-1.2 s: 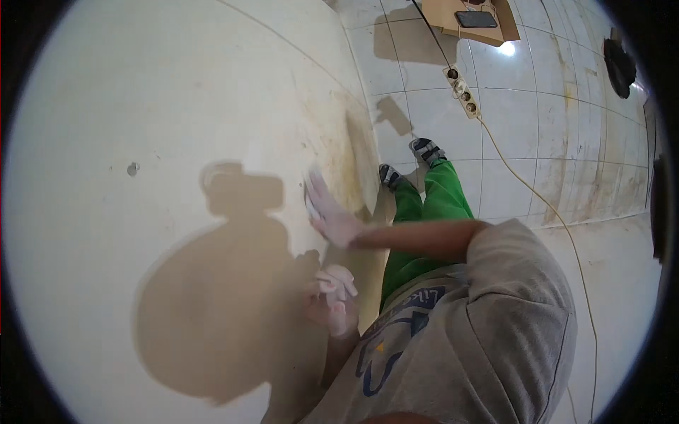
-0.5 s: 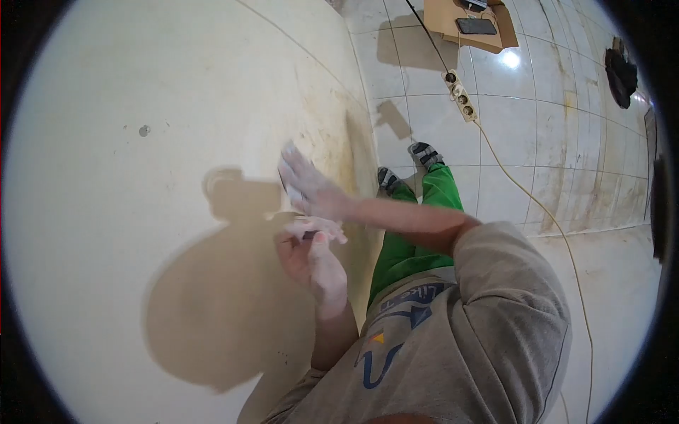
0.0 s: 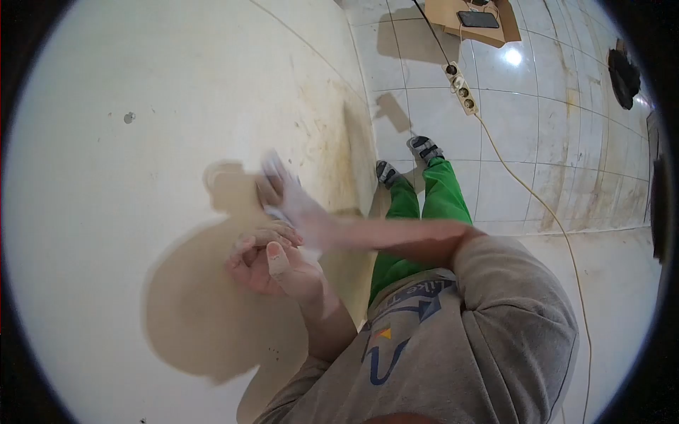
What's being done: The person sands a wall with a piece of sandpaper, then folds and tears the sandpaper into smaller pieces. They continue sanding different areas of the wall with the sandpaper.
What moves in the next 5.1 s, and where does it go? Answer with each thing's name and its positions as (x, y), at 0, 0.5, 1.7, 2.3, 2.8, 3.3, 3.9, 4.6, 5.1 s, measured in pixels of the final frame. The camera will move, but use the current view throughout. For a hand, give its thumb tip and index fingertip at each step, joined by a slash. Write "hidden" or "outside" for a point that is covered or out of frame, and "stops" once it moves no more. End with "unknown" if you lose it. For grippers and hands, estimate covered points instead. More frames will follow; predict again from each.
piece of sandpaper: (276, 187) (264, 60) (269, 54) (271, 40) (299, 144) (299, 138) (299, 70) (266, 6) (335, 209)
left hand: (270, 247)/(250, 245) (285, 314)/(264, 306) (268, 265)/(258, 252) (295, 206)/(290, 202) (282, 181)/(287, 180) (305, 187)/(303, 181) (281, 202)/(282, 200) (281, 318)/(275, 316) (364, 337)/(361, 333)
right hand: (271, 220)/(260, 174) (260, 85)/(262, 57) (264, 85)/(269, 57) (277, 47)/(275, 37) (299, 156)/(295, 128) (299, 145)/(300, 120) (303, 61)/(299, 60) outside/(255, 3) (322, 193)/(320, 196)

